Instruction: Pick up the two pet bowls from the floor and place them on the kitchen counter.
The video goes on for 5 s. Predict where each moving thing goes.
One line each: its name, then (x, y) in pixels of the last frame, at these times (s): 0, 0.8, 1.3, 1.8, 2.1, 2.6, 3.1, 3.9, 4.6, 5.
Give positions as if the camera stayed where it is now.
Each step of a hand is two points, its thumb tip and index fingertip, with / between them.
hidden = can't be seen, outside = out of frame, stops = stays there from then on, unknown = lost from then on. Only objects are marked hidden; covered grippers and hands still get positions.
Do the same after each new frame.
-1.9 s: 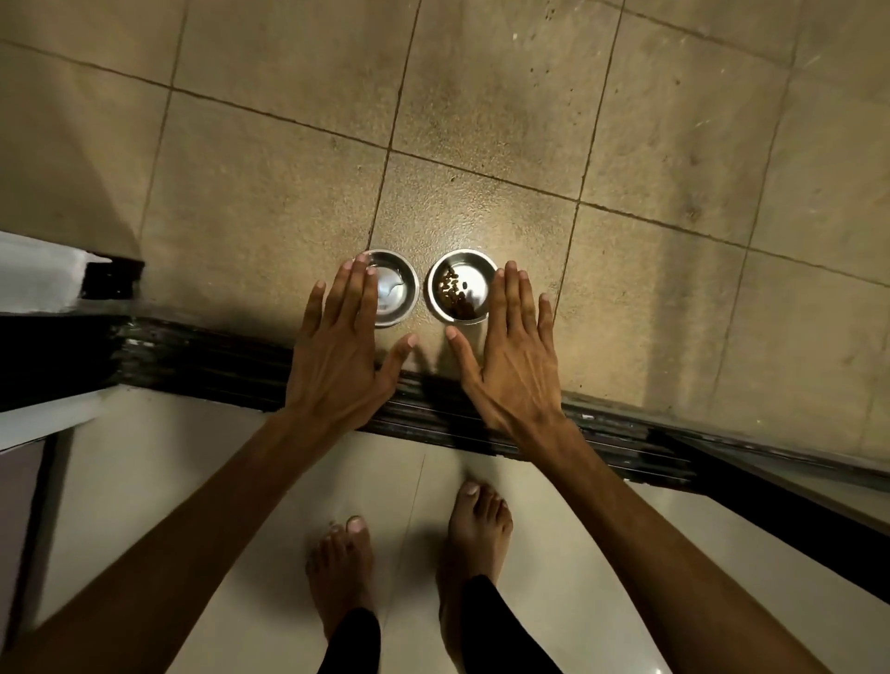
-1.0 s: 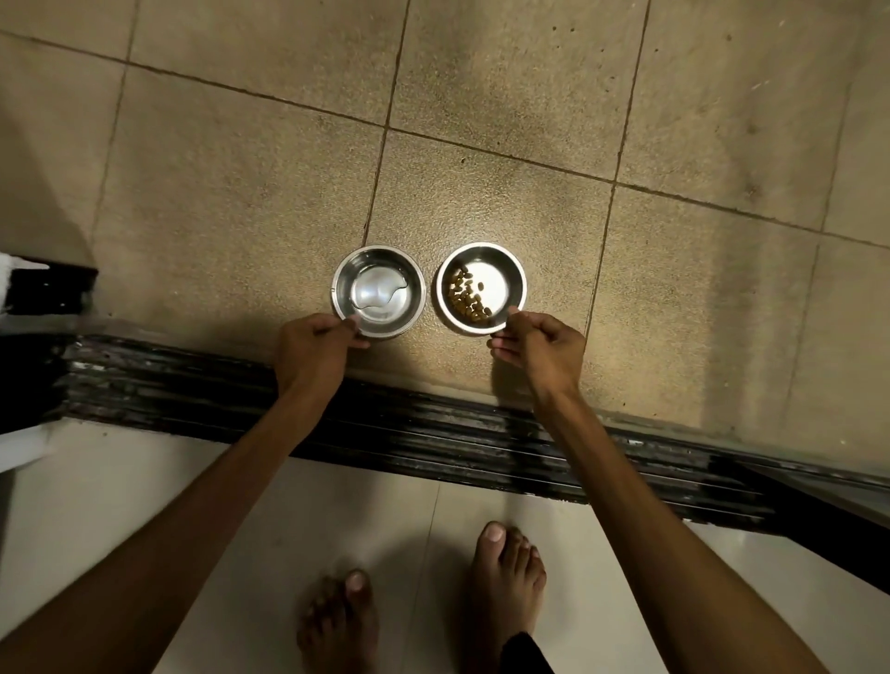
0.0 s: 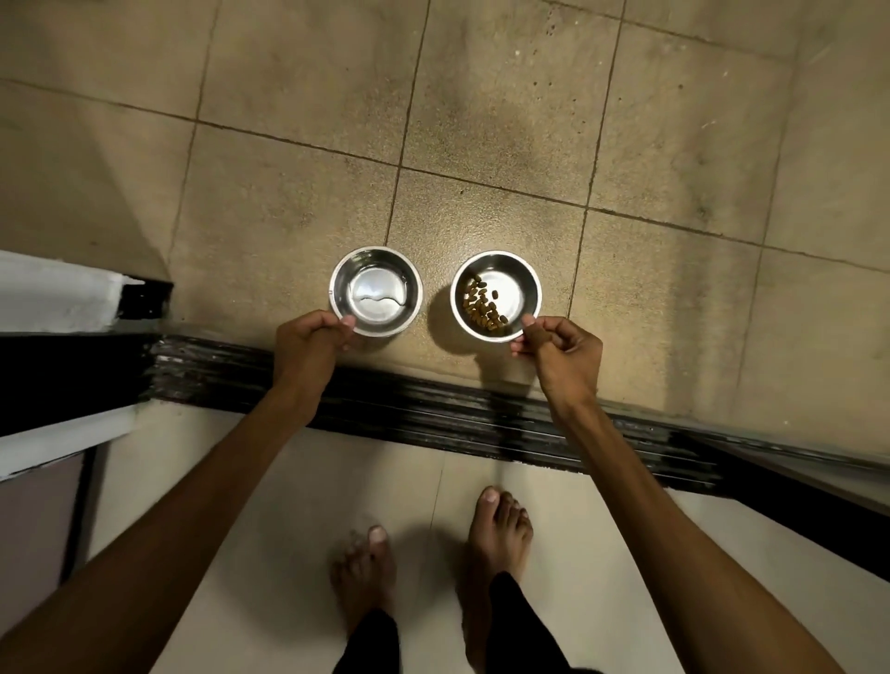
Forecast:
steel pet bowl with water: (375, 292) (159, 310) hidden hidden hidden hidden hidden hidden hidden hidden
steel pet bowl with kibble: (496, 296) (617, 319) hidden hidden hidden hidden hidden hidden hidden hidden
left hand: (352, 321)/(348, 339) outside unknown
right hand: (527, 324)/(526, 327) (782, 469)/(723, 490) unknown

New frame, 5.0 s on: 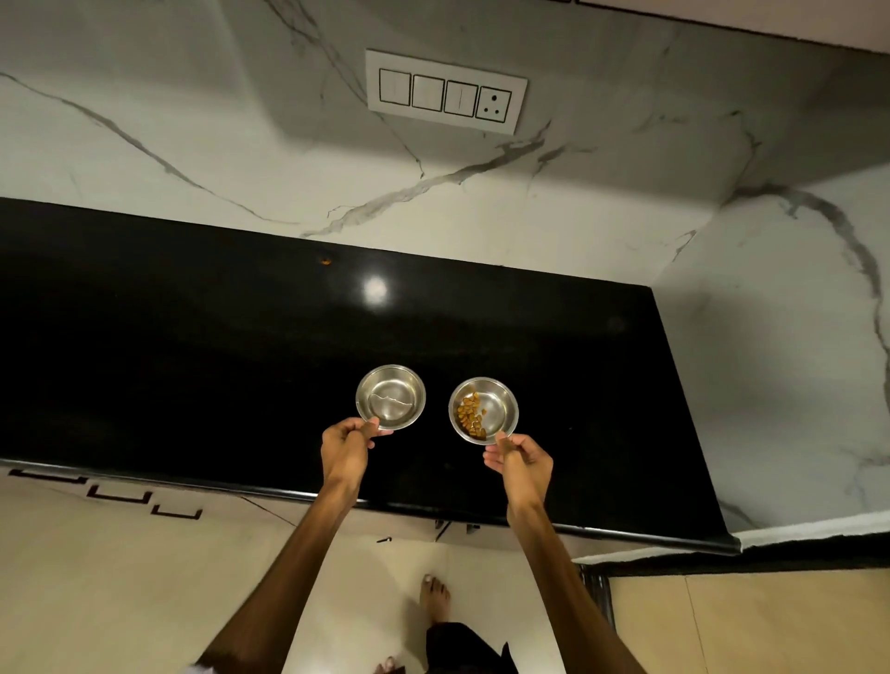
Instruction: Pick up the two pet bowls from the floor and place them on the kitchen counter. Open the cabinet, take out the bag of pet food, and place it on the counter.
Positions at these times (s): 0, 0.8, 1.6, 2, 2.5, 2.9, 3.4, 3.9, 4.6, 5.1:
steel pet bowl with water: (391, 397) (413, 381) (415, 384) (416, 386) (418, 394) stops
left hand: (375, 421)/(383, 434) (394, 414)/(399, 423) (393, 420)/(402, 424) (396, 428)/(404, 427) (394, 416)/(401, 429) (394, 415)/(395, 426) (422, 389)/(427, 393) (457, 332)/(459, 335) (537, 181)/(539, 184) (606, 48)/(605, 58)
right hand: (501, 438)/(496, 440) (501, 427)/(497, 430) (499, 431)/(495, 434) (498, 433)/(494, 436) (505, 432)/(502, 440) (510, 429)/(506, 433) (516, 408)/(515, 409) (540, 355)/(540, 356) (609, 222)/(604, 222) (676, 66)/(677, 57)

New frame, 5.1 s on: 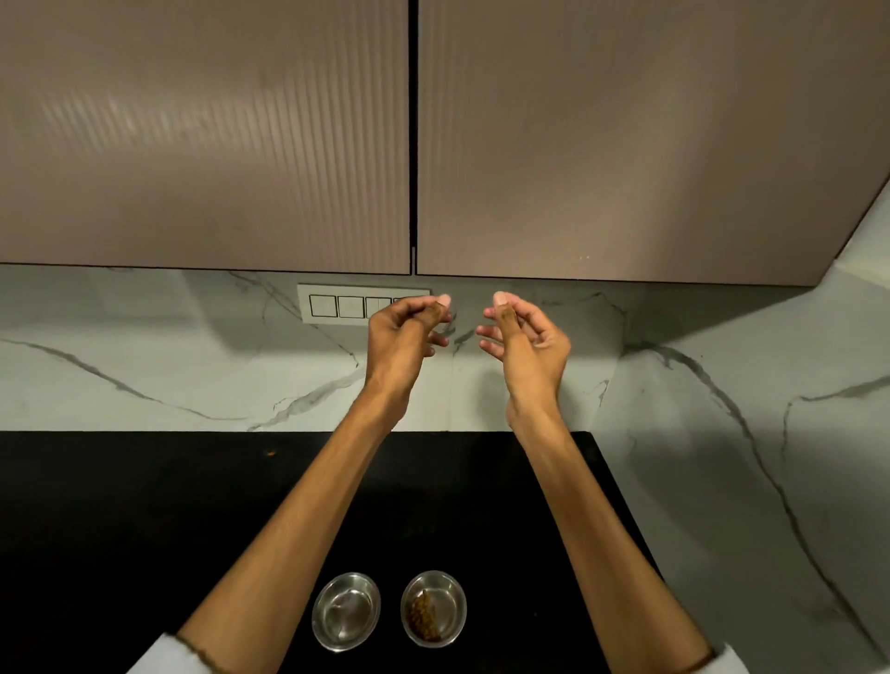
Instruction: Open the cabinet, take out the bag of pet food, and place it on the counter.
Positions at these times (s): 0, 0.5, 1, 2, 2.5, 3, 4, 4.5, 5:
taupe cabinet door with white inside: (647, 125) (662, 96) (665, 93) (654, 50) (690, 36) (779, 24) outside outside outside
left hand: (442, 300)/(445, 304) (456, 267)/(456, 273) (457, 275)/(454, 278) (429, 308)/(492, 345) (460, 334)/(508, 344) (535, 385)/(566, 423) outside outside outside
right hand: (498, 304)/(499, 296) (505, 267)/(500, 271) (506, 273)/(499, 278) (538, 330)/(525, 339) (603, 358)/(624, 342) (551, 351)/(682, 283) unknown

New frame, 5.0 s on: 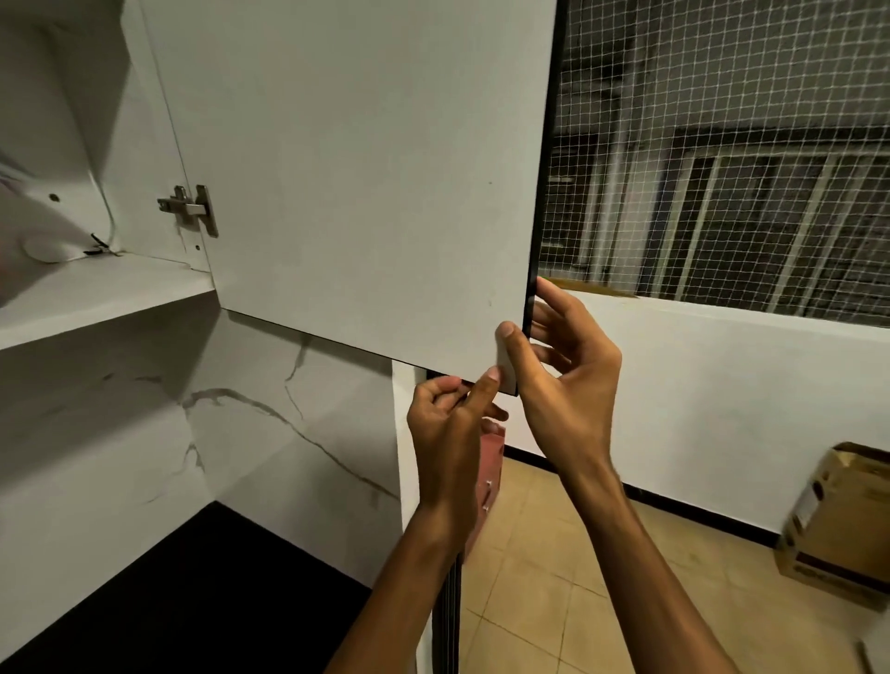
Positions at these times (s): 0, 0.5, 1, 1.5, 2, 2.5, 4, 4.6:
taupe cabinet door with white inside: (362, 156) (366, 160) (363, 154) (348, 139) stops
left hand: (491, 370)/(470, 375) (506, 360)/(484, 369) (506, 360)/(489, 366) (476, 373)/(463, 370) (360, 394)/(352, 392) (122, 439)/(124, 435) outside outside
right hand: (508, 322)/(538, 274) (519, 312)/(546, 267) (523, 321)/(547, 274) (515, 334)/(531, 302) (391, 372)/(402, 339) (172, 418)/(184, 381) outside outside

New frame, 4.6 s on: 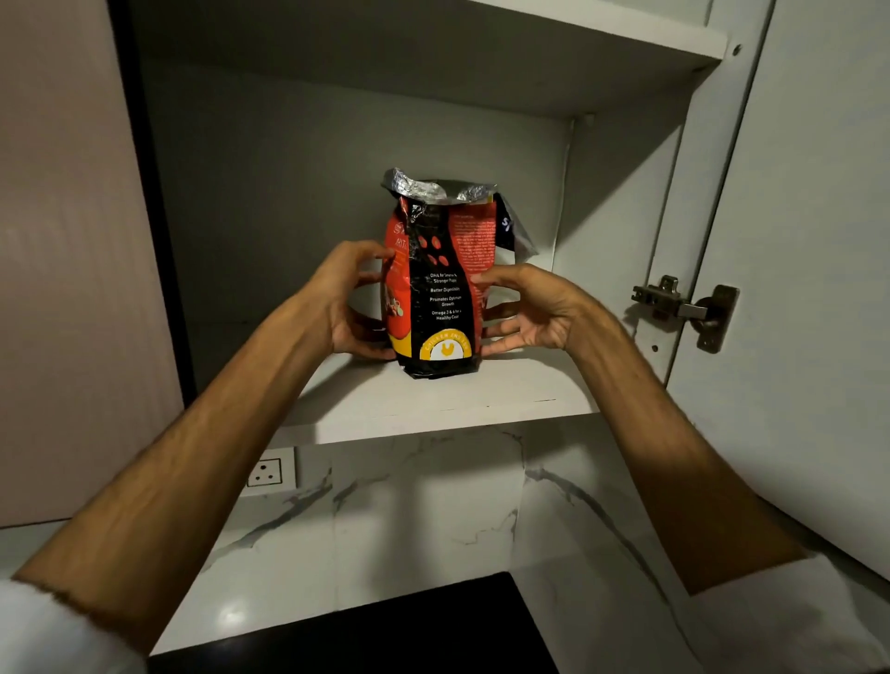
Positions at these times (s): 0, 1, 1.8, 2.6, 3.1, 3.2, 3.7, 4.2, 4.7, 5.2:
red and black pet food bag: (439, 275) (447, 275) (458, 293) (419, 555) outside outside outside outside outside outside
left hand: (397, 262)/(399, 278) (400, 260)/(409, 272) (352, 280)/(383, 291) (148, 620)/(254, 548) outside outside outside outside outside outside
right hand: (465, 288)/(474, 287) (475, 289)/(482, 281) (497, 327)/(503, 318) outside/(505, 584) outside outside outside outside outside outside

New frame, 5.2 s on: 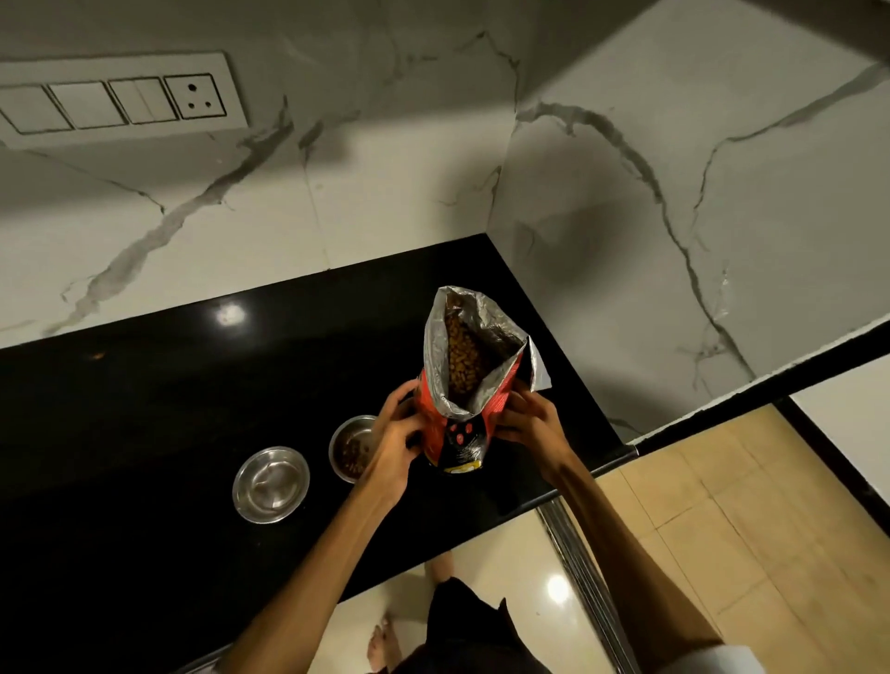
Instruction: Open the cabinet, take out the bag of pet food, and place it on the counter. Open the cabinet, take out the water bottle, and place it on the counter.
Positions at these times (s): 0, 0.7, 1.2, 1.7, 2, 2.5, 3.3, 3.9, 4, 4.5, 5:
red and black pet food bag: (469, 385) (464, 378) (465, 406) (487, 497) stops
left hand: (430, 424)/(428, 386) (430, 440)/(426, 401) (435, 449)/(423, 404) (436, 458)/(418, 411) (427, 457)/(403, 409) (455, 424)/(432, 364) outside unknown
right hand: (499, 419)/(496, 396) (494, 423)/(492, 404) (498, 426)/(497, 398) (521, 443)/(520, 408) (527, 450)/(527, 415) (566, 440)/(573, 385) outside unknown

